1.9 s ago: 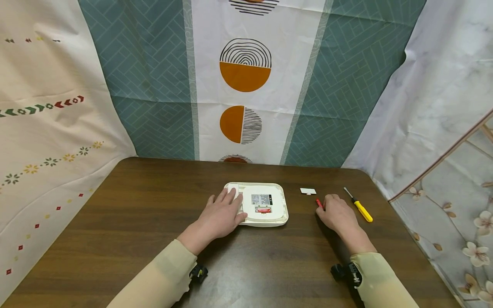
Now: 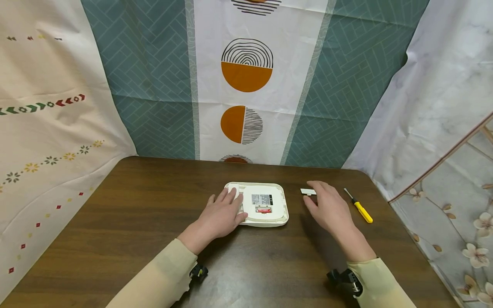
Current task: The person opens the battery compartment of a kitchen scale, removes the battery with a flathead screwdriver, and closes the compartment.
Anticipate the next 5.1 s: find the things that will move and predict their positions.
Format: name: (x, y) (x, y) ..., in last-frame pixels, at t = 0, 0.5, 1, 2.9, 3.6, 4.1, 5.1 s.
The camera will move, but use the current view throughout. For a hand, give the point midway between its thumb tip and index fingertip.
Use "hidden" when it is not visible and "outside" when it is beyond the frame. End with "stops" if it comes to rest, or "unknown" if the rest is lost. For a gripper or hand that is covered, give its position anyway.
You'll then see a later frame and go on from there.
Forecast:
red battery: (264, 210) (264, 210) (264, 210) (264, 211) (264, 211) (264, 210) (270, 200)
right hand: (305, 190) (279, 190) (266, 198) (270, 213) (270, 213) (271, 211) (276, 204)

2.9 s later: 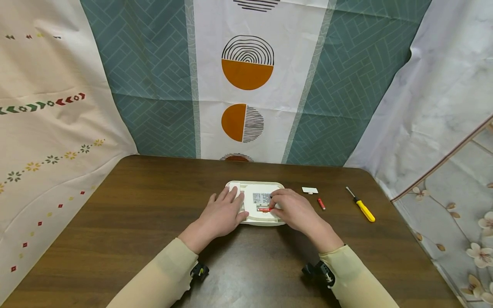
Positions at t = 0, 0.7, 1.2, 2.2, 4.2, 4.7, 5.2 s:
red battery: (265, 210) (265, 210) (265, 209) (271, 199) (313, 197) (320, 200) (318, 203)
right hand: (271, 212) (271, 212) (272, 210) (277, 203) (318, 204) (324, 205) (321, 208)

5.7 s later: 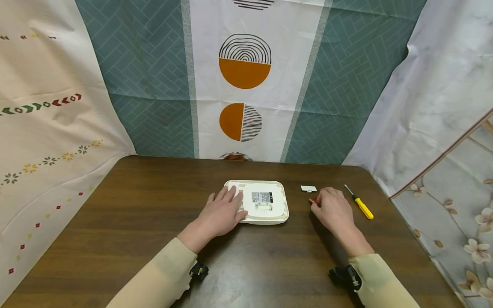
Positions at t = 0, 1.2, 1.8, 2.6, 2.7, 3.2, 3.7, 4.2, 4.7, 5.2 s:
right hand: (316, 207) (313, 211) (312, 212) (311, 210) (311, 210) (312, 199) (316, 189) (315, 185) (313, 187) (311, 189)

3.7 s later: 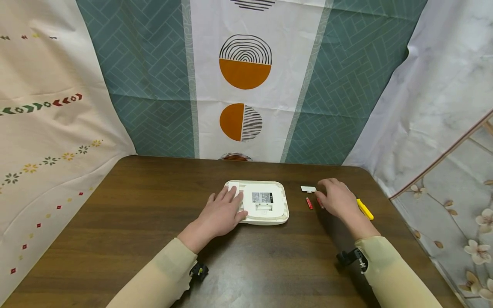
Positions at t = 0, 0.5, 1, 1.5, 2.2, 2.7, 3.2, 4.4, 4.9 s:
white battery compartment cover: (308, 189) (308, 189) (308, 189) (308, 189) (308, 187) (308, 185) (309, 181) (295, 185) (286, 190)
right hand: (316, 189) (315, 185) (313, 187) (311, 189) (311, 191) (311, 191) (312, 185) (298, 190) (290, 194)

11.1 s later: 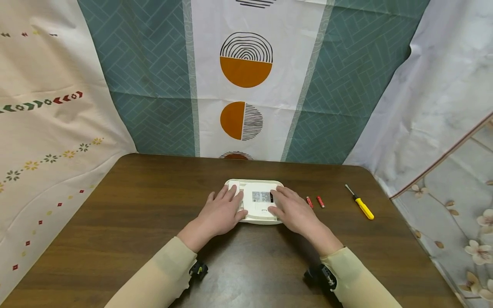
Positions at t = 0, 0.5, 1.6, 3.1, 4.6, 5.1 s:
white and pale green kitchen scale: (257, 202) (255, 202) (253, 203) (262, 190) (260, 175) (261, 180)
left hand: (243, 203) (242, 204) (239, 212) (241, 194) (237, 178) (239, 180)
right hand: (268, 201) (269, 207) (268, 213) (276, 184) stops

